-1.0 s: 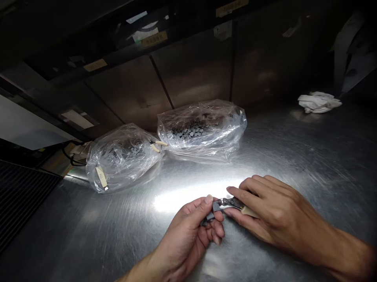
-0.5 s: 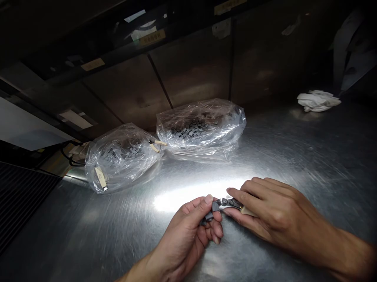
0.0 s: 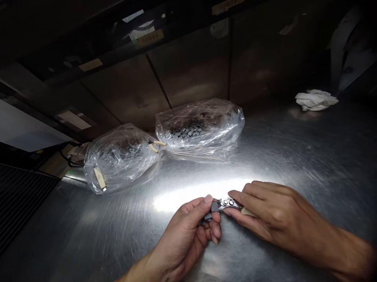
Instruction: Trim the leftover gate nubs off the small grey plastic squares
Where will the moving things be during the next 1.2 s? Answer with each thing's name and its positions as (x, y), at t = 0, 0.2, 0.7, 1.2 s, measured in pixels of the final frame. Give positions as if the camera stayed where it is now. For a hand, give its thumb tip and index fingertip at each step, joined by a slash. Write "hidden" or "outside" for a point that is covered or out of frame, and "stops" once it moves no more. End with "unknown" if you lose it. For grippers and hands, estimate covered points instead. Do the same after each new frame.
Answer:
beige-handled flush cutters: (234, 205) (239, 198) stops
handful of small grey plastic squares: (211, 211) (210, 213) (207, 215) (207, 218)
left hand: (215, 196)/(218, 209) (212, 195)/(220, 207) (211, 200)/(220, 203) (212, 202)/(220, 200)
right hand: (232, 208)/(230, 201) (233, 201)/(232, 194) (233, 195)/(233, 188) (233, 197)/(232, 189)

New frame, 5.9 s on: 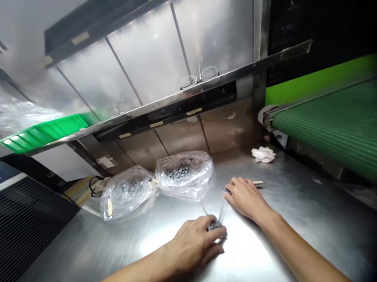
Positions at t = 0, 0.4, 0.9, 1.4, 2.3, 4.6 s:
beige-handled flush cutters: (250, 185) (228, 191) stops
bunch of grey plastic runners: hidden (213, 216) (220, 217) (214, 220) (177, 235) (208, 204)
left hand: (225, 254)/(226, 233) (185, 259)/(188, 214) (176, 253)/(175, 212) (174, 232)/(182, 219) (169, 244)/(172, 242) (173, 230)/(180, 234)
right hand: (222, 192)/(222, 183) (219, 209)/(212, 206) (227, 216)/(226, 219) (211, 226)/(212, 226) (179, 251)/(171, 261) (200, 202)/(212, 215)

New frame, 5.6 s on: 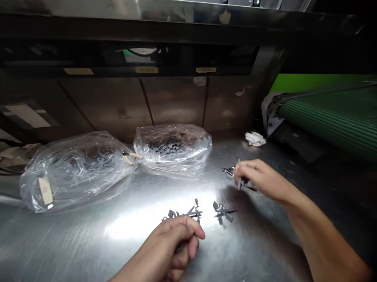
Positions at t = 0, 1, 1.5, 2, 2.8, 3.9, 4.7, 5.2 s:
handful of small grey plastic squares: hidden hidden (160, 215) (159, 235) hidden (155, 248) (153, 224) (154, 224)
bunch of grey plastic runners: hidden (233, 204) (230, 186) (212, 187) stops
grey plastic sprue with square tabs: hidden hidden hidden hidden (182, 191) (182, 191) (184, 201) (179, 207)
left hand: (194, 231)/(200, 239) (215, 215)/(212, 234) (173, 206)/(165, 217) (169, 223)/(171, 225) (189, 224)/(191, 244) (173, 219)/(167, 246) (163, 211)/(169, 209) (173, 206)/(175, 220)

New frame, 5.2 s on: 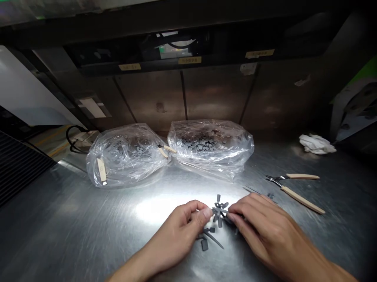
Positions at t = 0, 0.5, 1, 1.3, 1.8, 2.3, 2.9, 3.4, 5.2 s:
handful of small grey plastic squares: (190, 221) (191, 222) (193, 223) (192, 220) hidden hidden (198, 223) (194, 232) hidden
grey plastic sprue with square tabs: (207, 236) (207, 236) (207, 236) (207, 236) (207, 236) (207, 236) (207, 236) (220, 256) (221, 233)
grey plastic sprue with square tabs: (220, 211) (218, 218) (223, 201) (232, 194) (215, 186) stops
grey plastic sprue with square tabs: hidden hidden (223, 209) (223, 207) (223, 210) (218, 223) (237, 213) stops
left hand: (214, 208)/(213, 223) (216, 219)/(207, 241) (200, 205)/(201, 211) (200, 205)/(203, 216) (204, 206)/(206, 212) (219, 220)/(216, 238) (202, 212)/(202, 216) (202, 216)/(198, 237) (146, 132)/(144, 133)
right hand: (236, 214)/(228, 216) (234, 224)/(225, 228) (238, 211)/(232, 214) (244, 205)/(239, 203) (228, 213)/(219, 203) (233, 227)/(223, 228) (250, 226)/(237, 215) (237, 261)/outside (236, 241)/(227, 246)

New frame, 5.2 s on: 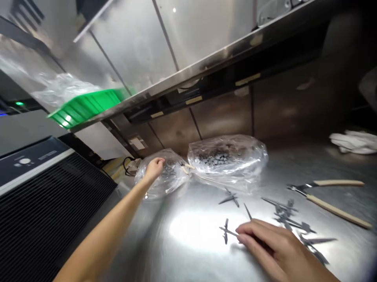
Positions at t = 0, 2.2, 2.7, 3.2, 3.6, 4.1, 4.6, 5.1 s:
beige-handled flush cutters: (321, 195) hidden hidden hidden (234, 234) stops
grey plastic sprue with square tabs: (227, 231) (209, 207) (215, 213) (219, 218) (220, 219) (221, 221) (221, 222) (223, 224)
left hand: (172, 157)/(171, 157) (212, 215)/(210, 213) (214, 220)/(211, 215) (215, 221)/(215, 215) (216, 223)/(216, 216) (217, 224)/(218, 219) (218, 223)/(217, 220) (220, 225)/(219, 223)

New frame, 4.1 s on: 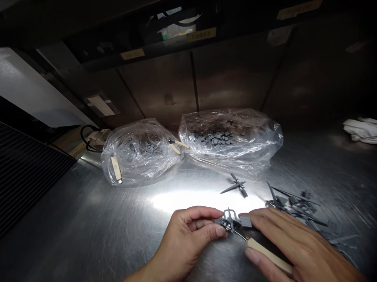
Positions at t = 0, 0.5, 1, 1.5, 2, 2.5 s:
beige-handled flush cutters: (253, 244) (256, 245) (257, 246) (257, 246) (259, 236) (254, 257)
grey plastic sprue with square tabs: (230, 221) (233, 223) (235, 226) (236, 227) (240, 215) (233, 222)
left hand: (231, 231)/(225, 217) (236, 233)/(225, 219) (240, 235)/(227, 223) (237, 231)/(228, 221) (233, 229)/(225, 221) (222, 210)/(226, 229)
right hand: (253, 249)/(243, 218) (256, 249)/(244, 224) (264, 251)/(245, 228) (266, 249)/(246, 228) (262, 242)/(251, 223) (258, 256)/(238, 229)

